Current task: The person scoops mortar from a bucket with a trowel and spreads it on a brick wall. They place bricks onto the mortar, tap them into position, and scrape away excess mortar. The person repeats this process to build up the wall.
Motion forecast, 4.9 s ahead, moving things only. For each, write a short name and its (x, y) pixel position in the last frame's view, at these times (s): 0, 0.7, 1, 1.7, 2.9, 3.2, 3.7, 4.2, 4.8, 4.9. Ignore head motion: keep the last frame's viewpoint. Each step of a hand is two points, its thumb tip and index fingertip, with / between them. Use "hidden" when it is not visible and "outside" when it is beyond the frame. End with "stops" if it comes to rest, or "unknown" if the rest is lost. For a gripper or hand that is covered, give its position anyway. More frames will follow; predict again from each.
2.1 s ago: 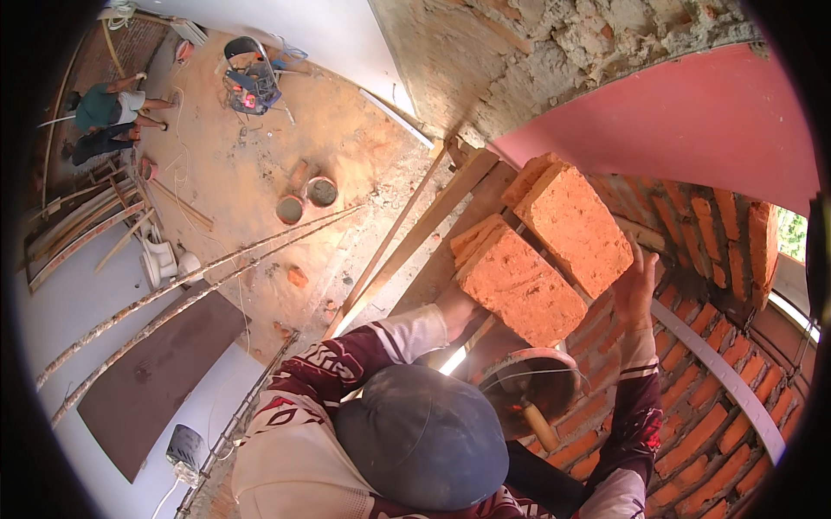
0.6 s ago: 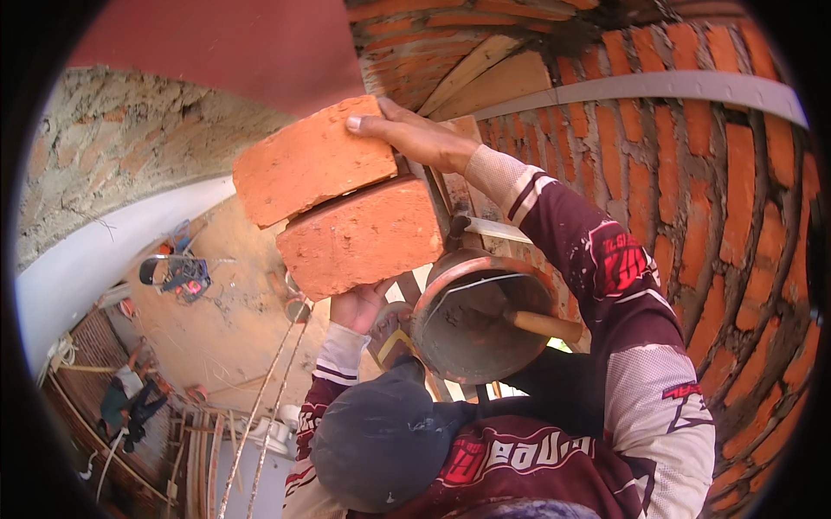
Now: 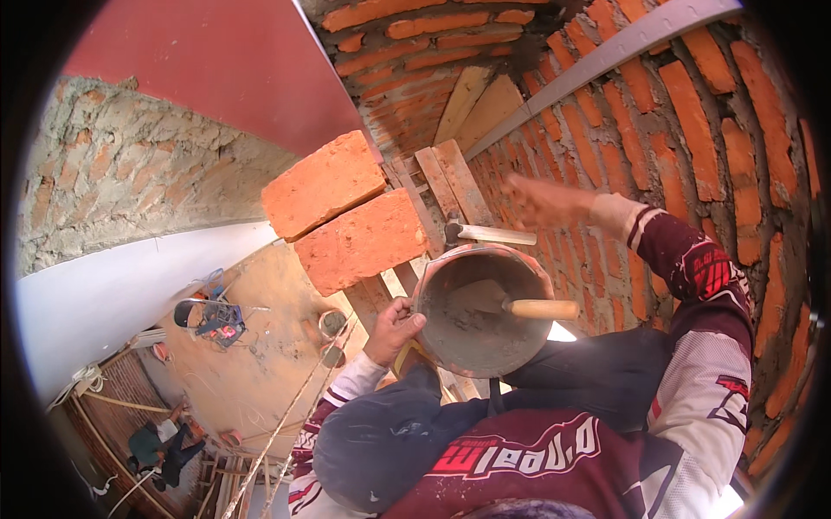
orange mortar bucket: (483, 310) (487, 319) (485, 332) (374, 259) (223, 342) (232, 319) (225, 311) (239, 370) (222, 318) (210, 332)
wooden-handled trowel: (509, 306) (509, 306) (509, 306) (509, 306) (321, 262) (312, 318) (226, 312) (328, 382) (215, 483) (282, 444)
hammer with pale handle: (488, 235) (488, 235) (480, 237) (441, 289) (408, 305) stops
left hand: (418, 313)/(420, 305) (425, 319)/(409, 320) (410, 329)/(391, 330) (183, 234)/(181, 216) (194, 272)/(196, 284) (195, 276)/(163, 240) (187, 280)/(161, 233) (187, 293)/(171, 253) (181, 301)/(159, 260) (167, 308)/(146, 273)
right hand: (513, 212)/(508, 194) (503, 246)/(499, 233) (506, 249)/(501, 236) (467, 287)/(464, 270) (421, 177)/(409, 150) (402, 232)/(416, 212) (358, 200)/(304, 165) (417, 300)/(384, 270) (311, 293)/(315, 285) (348, 303)/(361, 290)

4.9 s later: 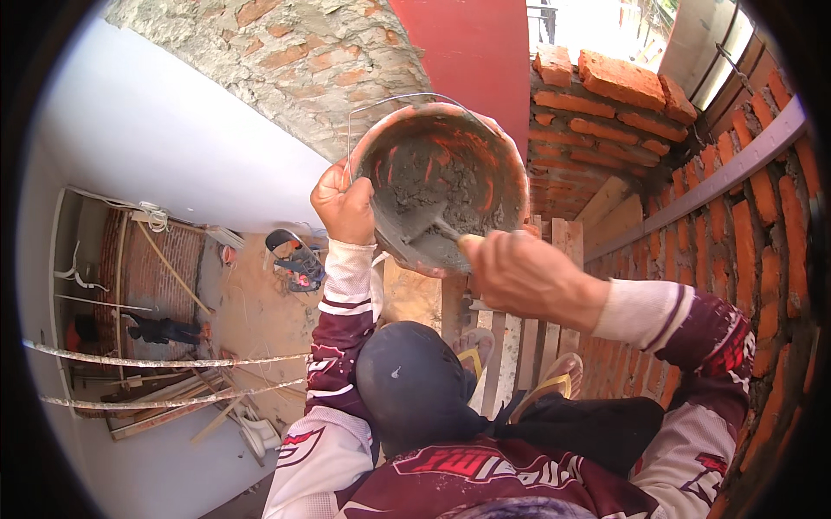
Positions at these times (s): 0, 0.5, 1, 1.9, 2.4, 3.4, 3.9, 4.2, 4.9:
orange mortar bucket: (439, 188) (460, 190) (462, 197) (477, 182) (480, 200) (468, 169) (453, 178) (473, 199) (461, 182)
wooden-handled trowel: (458, 237) (499, 174) (494, 232) (526, 214) (489, 245) (494, 225) (500, 204) (476, 241) (494, 222)
left hand: (367, 182)/(372, 154) (408, 181)/(412, 148) (390, 196)/(397, 156) (407, 188)/(412, 148) (422, 186)/(425, 173) (422, 169)/(417, 138) (401, 181)/(402, 156) (419, 183)/(420, 151) (411, 183)/(408, 188)
right hand: (490, 248)/(503, 244) (540, 219)/(532, 177) (521, 273)/(501, 258) (546, 247)/(541, 217) (519, 262)/(511, 271) (560, 229)/(549, 199) (554, 227)/(553, 202) (522, 255)/(514, 254) (521, 248)/(520, 232)

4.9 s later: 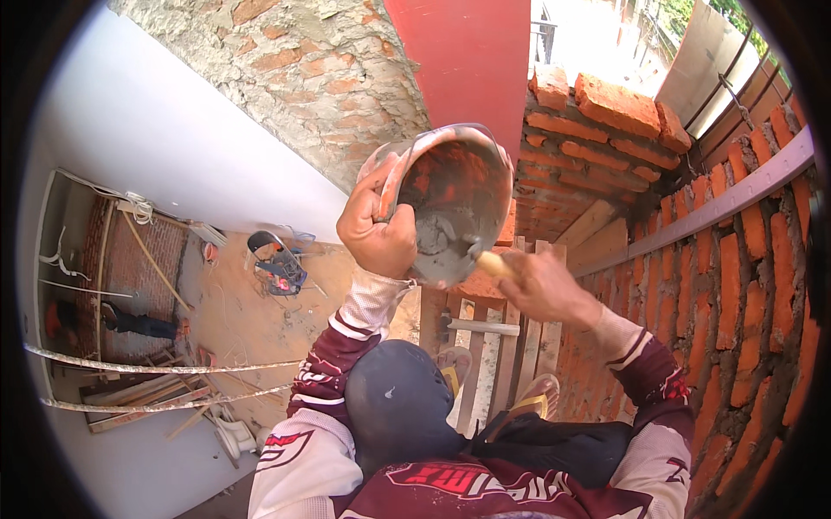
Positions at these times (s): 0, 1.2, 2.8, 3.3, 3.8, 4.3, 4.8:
orange mortar bucket: (447, 206) (433, 216) (434, 231) stops
wooden-handled trowel: (478, 254) (572, 235) (547, 72) (576, 107) (561, 115) (564, 121) (563, 171)
left hand: (396, 205)/(392, 210) (370, 211)/(379, 182) (372, 220)/(379, 195) (371, 216)/(377, 190) (370, 216)/(375, 192) (379, 216)/(388, 195) (379, 216)/(386, 199)
right hand: (503, 274)/(504, 258) (608, 258)/(587, 263) (548, 92)/(549, 94) (587, 149)/(591, 117) (571, 149)/(568, 118) (583, 155)/(570, 121) (563, 192)/(571, 187)

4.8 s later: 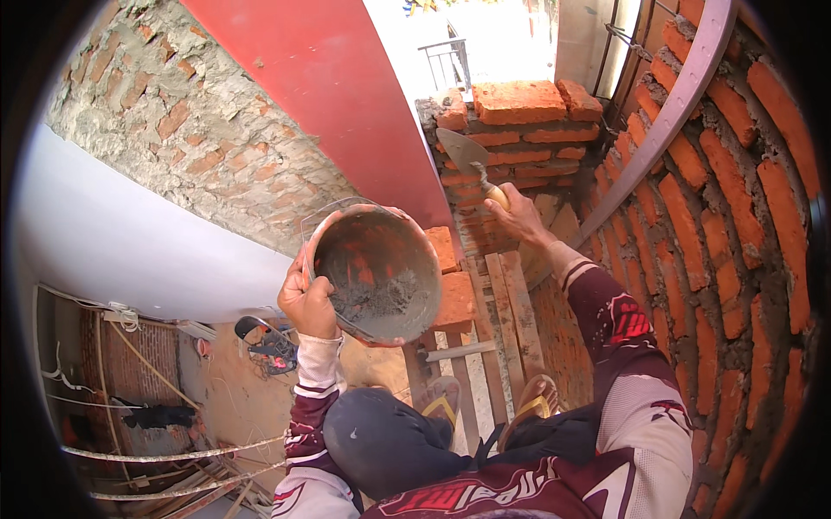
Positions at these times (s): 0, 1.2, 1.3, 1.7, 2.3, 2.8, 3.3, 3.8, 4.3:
orange mortar bucket: (373, 275) (369, 266) (371, 264) (381, 259) (377, 261) (379, 262) (362, 262) (345, 275) (349, 284)
wooden-handled trowel: (486, 183) (462, 229) (457, 244) (429, 259) (428, 272) (436, 281) (484, 244) (548, 232) (519, 182)
left hand: (322, 281)/(324, 265) (322, 270)/(322, 269) (328, 264)/(328, 270) (323, 267)/(323, 270) (324, 271)/(324, 268) (332, 269)/(333, 273) (309, 272)/(308, 264) (289, 300)/(288, 288) (291, 303)/(292, 295)
right hand: (491, 203)/(499, 196) (488, 240)/(494, 228) (474, 254)/(489, 248) (450, 266)/(446, 250) (450, 279)/(444, 266) (454, 282)/(466, 277) (500, 256)/(519, 246) (555, 222)/(568, 216) (527, 180)/(545, 182)

